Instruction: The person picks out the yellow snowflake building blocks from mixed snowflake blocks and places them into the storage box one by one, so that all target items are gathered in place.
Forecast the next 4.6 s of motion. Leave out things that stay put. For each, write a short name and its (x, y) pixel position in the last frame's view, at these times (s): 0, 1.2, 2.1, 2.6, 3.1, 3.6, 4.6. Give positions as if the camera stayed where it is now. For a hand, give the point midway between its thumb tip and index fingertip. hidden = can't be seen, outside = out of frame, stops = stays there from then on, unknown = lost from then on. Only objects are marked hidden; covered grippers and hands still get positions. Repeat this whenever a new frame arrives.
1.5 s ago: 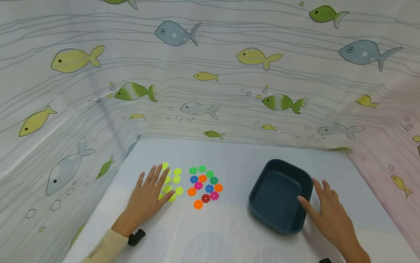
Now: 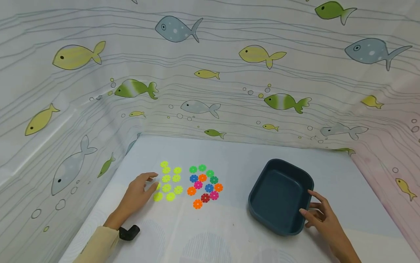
yellow snowflake block: (158, 187) (158, 187) (156, 185) (155, 184) (161, 180) (172, 178) (191, 175)
left hand: (152, 180) (149, 185) (152, 186) (153, 186) (159, 183) (170, 180) (188, 177)

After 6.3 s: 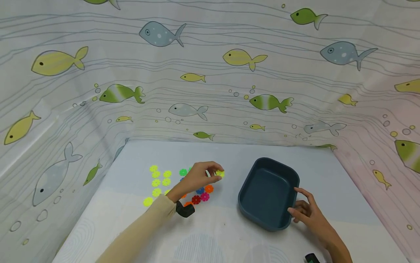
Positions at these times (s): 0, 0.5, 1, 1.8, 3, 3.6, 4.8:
yellow snowflake block: (220, 174) (236, 174) (251, 175) (269, 178) (286, 179) (284, 182) (283, 185)
left hand: (218, 177) (235, 177) (249, 178) (268, 179) (286, 181) (282, 184) (279, 174)

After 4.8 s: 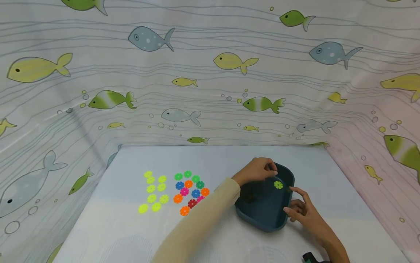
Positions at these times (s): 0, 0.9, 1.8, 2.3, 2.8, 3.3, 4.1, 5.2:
left hand: (274, 174) (252, 173) (208, 170) (180, 172) (156, 172) (144, 172) stops

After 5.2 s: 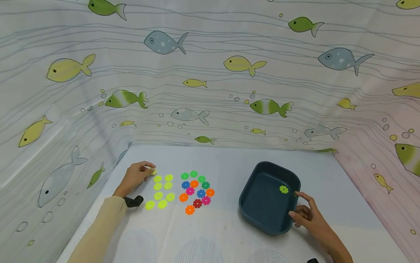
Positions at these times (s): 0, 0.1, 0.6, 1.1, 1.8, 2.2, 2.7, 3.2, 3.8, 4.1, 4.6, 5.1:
yellow snowflake block: (154, 172) (154, 172) (154, 167) (161, 166) (172, 167) (179, 169) (189, 171) (199, 171) (209, 174) (214, 175) (226, 176) (240, 178)
left hand: (150, 169) (150, 169) (152, 168) (158, 168) (170, 169) (177, 170) (187, 174) (197, 174) (207, 177) (211, 178) (223, 179) (239, 182)

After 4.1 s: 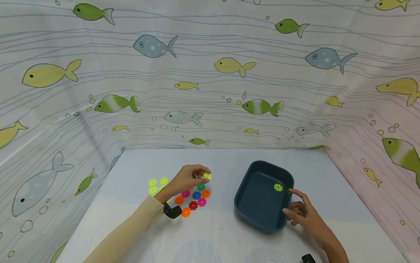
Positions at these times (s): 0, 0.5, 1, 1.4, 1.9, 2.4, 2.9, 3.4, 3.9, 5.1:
yellow snowflake block: (207, 176) (219, 177) (234, 178) (243, 186) (256, 187) (266, 190) (273, 188) (276, 192) (276, 196) (276, 196)
left hand: (206, 179) (217, 179) (233, 181) (242, 188) (254, 190) (265, 192) (271, 191) (276, 194) (275, 199) (270, 186)

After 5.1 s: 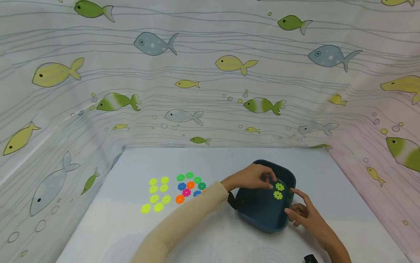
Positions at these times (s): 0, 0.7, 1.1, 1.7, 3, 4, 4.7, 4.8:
left hand: (271, 186) (244, 184) (226, 185) (197, 181) (154, 179) (149, 182) stops

